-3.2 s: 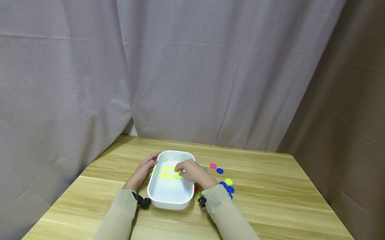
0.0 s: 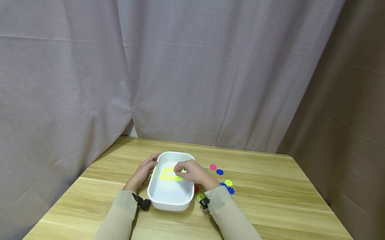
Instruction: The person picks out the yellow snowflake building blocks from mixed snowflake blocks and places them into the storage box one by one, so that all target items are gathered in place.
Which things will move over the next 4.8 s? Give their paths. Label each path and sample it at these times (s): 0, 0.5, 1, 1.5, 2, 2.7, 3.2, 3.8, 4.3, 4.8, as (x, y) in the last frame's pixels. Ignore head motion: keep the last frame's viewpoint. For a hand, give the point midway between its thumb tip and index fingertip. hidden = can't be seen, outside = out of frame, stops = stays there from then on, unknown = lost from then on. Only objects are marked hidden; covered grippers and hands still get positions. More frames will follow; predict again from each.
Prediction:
right hand: (182, 173) (184, 171) (184, 170) (189, 169) (198, 168) (210, 175) (208, 192) (207, 196) stops

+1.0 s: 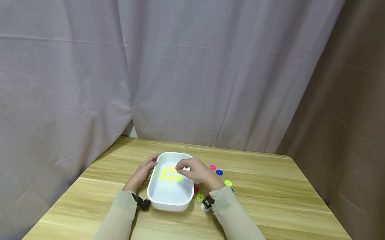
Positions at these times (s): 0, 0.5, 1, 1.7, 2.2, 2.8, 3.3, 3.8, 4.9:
right hand: (184, 170) (189, 169) (198, 168) (210, 176) (208, 193) (207, 196) (208, 197) (208, 196) (207, 192)

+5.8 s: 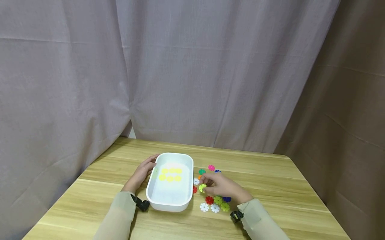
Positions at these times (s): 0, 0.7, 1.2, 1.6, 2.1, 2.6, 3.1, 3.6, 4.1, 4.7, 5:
yellow snowflake block: (203, 188) (196, 178) (183, 177) (175, 178) (166, 180) (163, 183) (161, 185) stops
right hand: (208, 186) (201, 177) (189, 176) (181, 178) (173, 177) (171, 177) (170, 180) (168, 179) stops

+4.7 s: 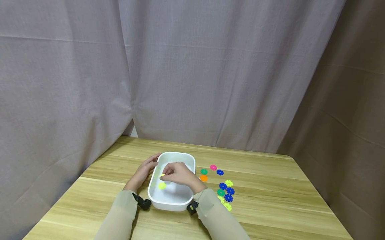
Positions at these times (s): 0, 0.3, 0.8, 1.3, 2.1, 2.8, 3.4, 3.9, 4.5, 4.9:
right hand: (169, 176) (169, 176) (170, 175) (171, 174) (176, 171) (189, 170) (208, 169) (226, 176) (236, 181) (236, 182)

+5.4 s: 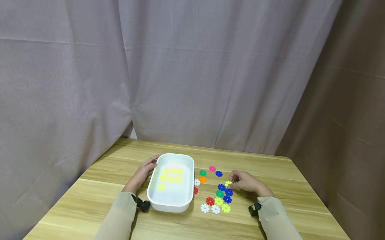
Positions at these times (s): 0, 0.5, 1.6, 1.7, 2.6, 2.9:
yellow snowflake block: (228, 183) (228, 182) (228, 182) (227, 181) (217, 171) (200, 168)
right hand: (235, 183) (235, 182) (234, 180) (235, 180) (224, 170) (207, 167)

